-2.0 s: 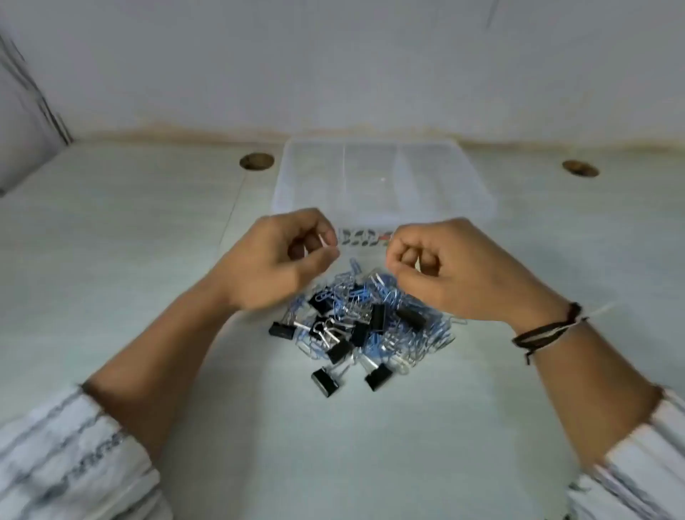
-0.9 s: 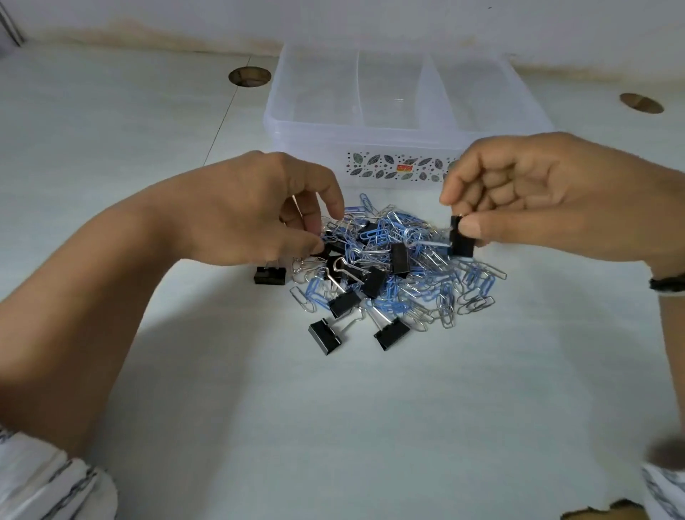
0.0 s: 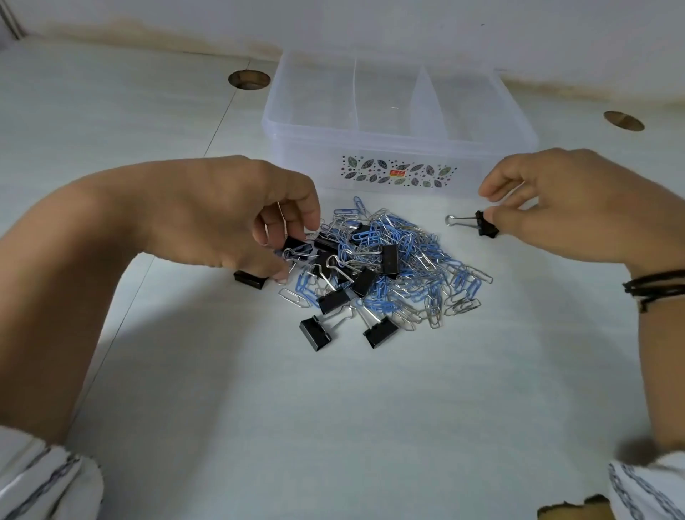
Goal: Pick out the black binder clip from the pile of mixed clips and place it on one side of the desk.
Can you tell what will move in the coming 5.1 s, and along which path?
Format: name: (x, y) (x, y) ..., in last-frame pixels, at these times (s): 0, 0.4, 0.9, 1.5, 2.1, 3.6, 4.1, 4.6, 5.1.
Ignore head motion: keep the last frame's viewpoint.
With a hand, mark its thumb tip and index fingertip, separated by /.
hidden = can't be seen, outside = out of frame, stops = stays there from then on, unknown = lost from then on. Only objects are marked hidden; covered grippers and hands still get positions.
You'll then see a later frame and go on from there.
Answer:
black binder clip: (390, 259) (389, 263) (420, 222) (475, 241) hidden hidden hidden hidden hidden
black binder clip: (294, 247) (286, 218) (278, 193) (287, 187) (255, 199) hidden hidden hidden hidden
black binder clip: (364, 282) (364, 282) (364, 282) (364, 282) (398, 238) hidden hidden hidden hidden
black binder clip: (324, 265) (324, 265) (324, 265) (324, 265) (324, 265) (309, 257) hidden hidden hidden
black binder clip: hidden hidden hidden hidden (340, 274) (439, 176) hidden hidden hidden
black binder clip: (326, 246) (326, 246) (326, 246) (326, 246) (326, 246) (326, 246) (326, 246) (338, 232) (357, 241)
black binder clip: (361, 231) (361, 231) (361, 231) (361, 231) (361, 231) (361, 231) (361, 231) (380, 226) (393, 221)
left hand: (294, 278)/(324, 233) (307, 252)/(313, 218) (300, 223)/(280, 193) (289, 197)/(298, 190) (286, 231)/(246, 203) (324, 278)/(324, 244) (322, 243)/(314, 209) (326, 237)/(331, 226) (357, 227)/(363, 218)
right hand: (489, 211)/(476, 199) (387, 288)/(369, 253) (415, 254)/(409, 209) (444, 218)/(451, 196) (388, 261)/(375, 236) (434, 204)/(430, 176) (393, 215)/(388, 205) (367, 233)/(361, 208) (381, 239)/(370, 229)

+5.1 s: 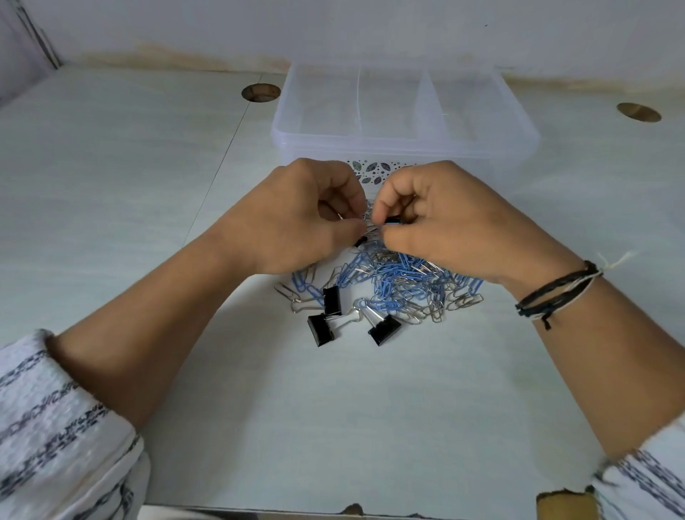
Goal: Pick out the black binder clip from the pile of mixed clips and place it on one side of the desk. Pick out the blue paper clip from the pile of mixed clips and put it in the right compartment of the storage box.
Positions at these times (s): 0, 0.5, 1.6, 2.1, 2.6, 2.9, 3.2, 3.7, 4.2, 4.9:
black binder clip: (360, 240) (340, 223) hidden hidden hidden hidden hidden hidden hidden hidden
black binder clip: (393, 220) (428, 190) hidden hidden hidden hidden hidden hidden hidden hidden
black binder clip: (384, 330) (384, 330) (406, 297) (498, 208) hidden hidden hidden hidden hidden hidden
black binder clip: (321, 329) (321, 329) hidden (305, 283) (284, 234) hidden hidden hidden hidden hidden
black binder clip: (332, 300) (332, 300) (332, 300) (332, 300) (332, 300) (426, 211) (494, 208) hidden hidden hidden
bunch of blue and silver paper clips: hidden hidden hidden hidden hidden hidden hidden (406, 235) (387, 166) (486, 115)
left hand: (360, 227)/(365, 218) (344, 227)/(353, 216) (343, 350)/(325, 298) (311, 313)/(315, 267) (280, 208)/(292, 195) (331, 205)/(334, 193) (405, 259)/(402, 205) (394, 238)/(404, 217) (383, 181)/(381, 166) (515, 65)/(486, 58)
right hand: (382, 238)/(371, 228) (416, 210)/(410, 190) (401, 323)/(416, 291) (483, 226)/(489, 208) (318, 329)/(321, 285) (421, 228)/(428, 216) (490, 213)/(487, 196) (419, 246)/(404, 223) (466, 185)/(462, 177) (533, 85)/(505, 79)

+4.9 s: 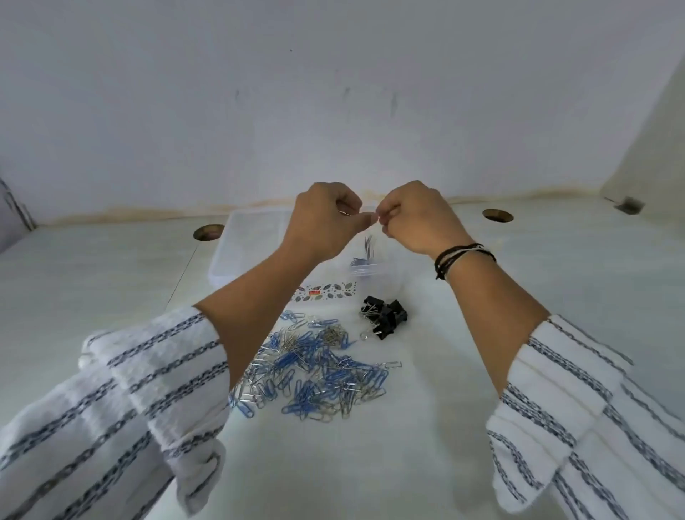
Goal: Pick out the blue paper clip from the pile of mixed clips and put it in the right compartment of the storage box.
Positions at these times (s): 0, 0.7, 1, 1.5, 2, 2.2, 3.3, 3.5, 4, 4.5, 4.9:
bunch of blue and silver paper clips: hidden (312, 346) (315, 342) (353, 280) (369, 246) hidden hidden hidden hidden hidden hidden
bunch of blue and silver paper clips: hidden hidden hidden hidden hidden hidden (311, 341) (311, 330) (357, 234) hidden hidden
left hand: (374, 216)/(358, 211) (305, 358)/(304, 324) (302, 347)/(311, 332) (306, 293)/(307, 284) (374, 227)/(375, 217) (347, 249)/(354, 238) (295, 341)/(304, 338) (292, 334)/(299, 330) (333, 229)/(333, 229) (325, 296)/(332, 287) (285, 342)/(296, 333)
right hand: (394, 223)/(377, 220) (325, 348)/(322, 321) (331, 339)/(323, 332) (361, 264)/(354, 259) (384, 230)/(376, 228) (394, 231)/(378, 230) (321, 345)/(318, 341) (329, 329)/(323, 327) (379, 232)/(380, 229) (351, 260)/(333, 260) (343, 339)/(311, 340)

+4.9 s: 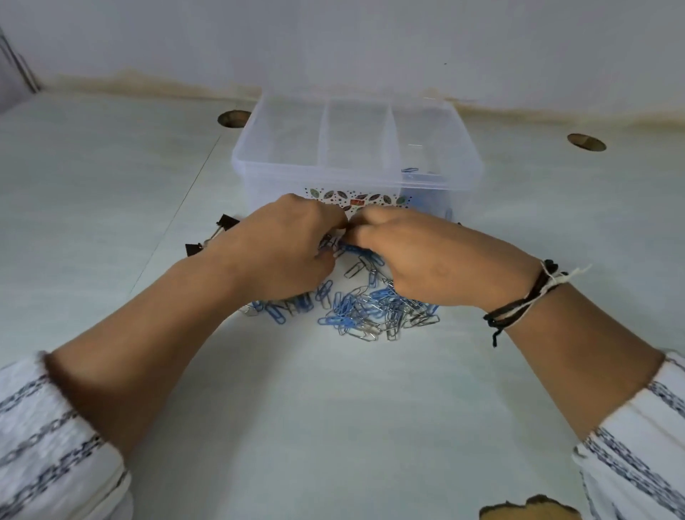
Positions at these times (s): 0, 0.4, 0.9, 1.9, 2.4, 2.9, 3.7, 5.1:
bunch of blue and silver paper clips: hidden hidden hidden (374, 309) (374, 309) (359, 265) (428, 156) hidden
bunch of blue and silver paper clips: hidden hidden hidden hidden hidden hidden (373, 273) (345, 279)
left hand: (324, 248)/(337, 241) (309, 242)/(329, 222) (335, 266)/(348, 246) (434, 126)/(421, 106) (363, 325)/(366, 249) (340, 268)/(350, 257) (442, 131)/(435, 109) (328, 288)/(340, 272)
right hand: (392, 254)/(352, 252) (401, 250)/(346, 242) (362, 263)/(354, 252) (495, 125)/(467, 107) (378, 336)/(374, 280) (386, 265)/(370, 270) (457, 125)/(451, 113) (373, 270)/(357, 270)

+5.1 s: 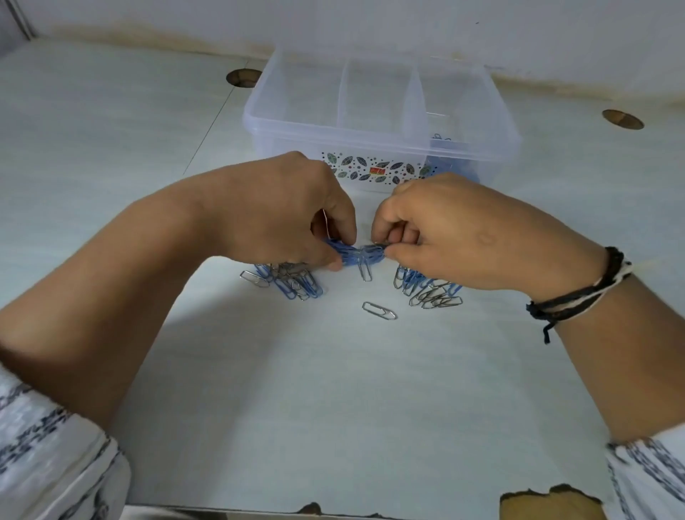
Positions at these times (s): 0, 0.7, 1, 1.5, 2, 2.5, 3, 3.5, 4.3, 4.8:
bunch of blue and silver paper clips: (361, 254) (456, 69) hidden hidden hidden hidden hidden hidden hidden hidden
bunch of blue and silver paper clips: hidden hidden hidden hidden (380, 262) (373, 256) (402, 190) (467, 102) hidden hidden
bunch of blue and silver paper clips: hidden hidden hidden hidden hidden hidden (381, 254) (381, 254) (373, 247) (416, 203)
left hand: (345, 261)/(358, 245) (457, 48)/(458, 39) (469, 82)/(472, 54) (350, 238)/(340, 226) (368, 270)/(352, 223) (355, 257)/(363, 242) (356, 200)/(369, 189) (480, 75)/(474, 56) (367, 258)/(372, 238) (361, 221)/(372, 218)
right hand: (393, 244)/(376, 244) (503, 73)/(500, 60) (540, 82)/(504, 57) (466, 219)/(438, 243) (447, 237)/(423, 249) (387, 276)/(379, 250) (439, 188)/(426, 181) (491, 78)/(480, 70) (375, 262)/(376, 244) (418, 204)/(410, 200)

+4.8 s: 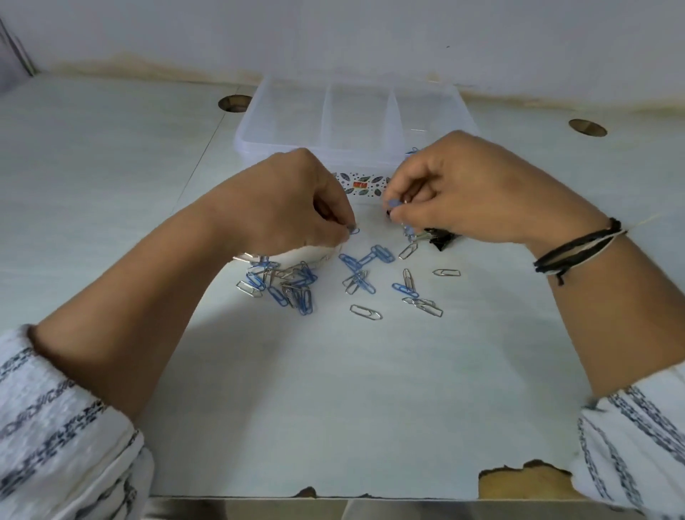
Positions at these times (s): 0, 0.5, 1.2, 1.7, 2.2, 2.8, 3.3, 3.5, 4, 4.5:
black binder clip: (222, 256) (222, 256) (222, 256) (222, 256) (222, 256) (203, 276) (175, 264) (169, 247) hidden hidden
black binder clip: hidden hidden (238, 234) (238, 234) (218, 227) (201, 230) (186, 233) (186, 233) hidden hidden
bunch of blue and silver paper clips: (394, 212) (437, 115) hidden hidden hidden hidden hidden hidden hidden hidden
bunch of blue and silver paper clips: (281, 281) (281, 281) (281, 281) (281, 281) (262, 281) (255, 282) (257, 287) (267, 282) (311, 280) (327, 263)
left hand: (345, 231)/(355, 228) (430, 102)/(428, 98) (255, 217)/(260, 216) (238, 217)/(245, 207) (238, 252)/(227, 231) (218, 288)/(218, 246) (164, 274)/(181, 244) (163, 253)/(170, 226) (293, 307)/(284, 253) (316, 272)/(324, 256)
right hand: (395, 214)/(388, 210) (444, 109)/(447, 92) (358, 232)/(324, 222) (288, 245)/(275, 211) (259, 274)/(252, 256) (254, 273)/(238, 263) (228, 290)/(199, 257) (262, 287)/(237, 271) (321, 289)/(332, 240) (336, 262)/(332, 255)

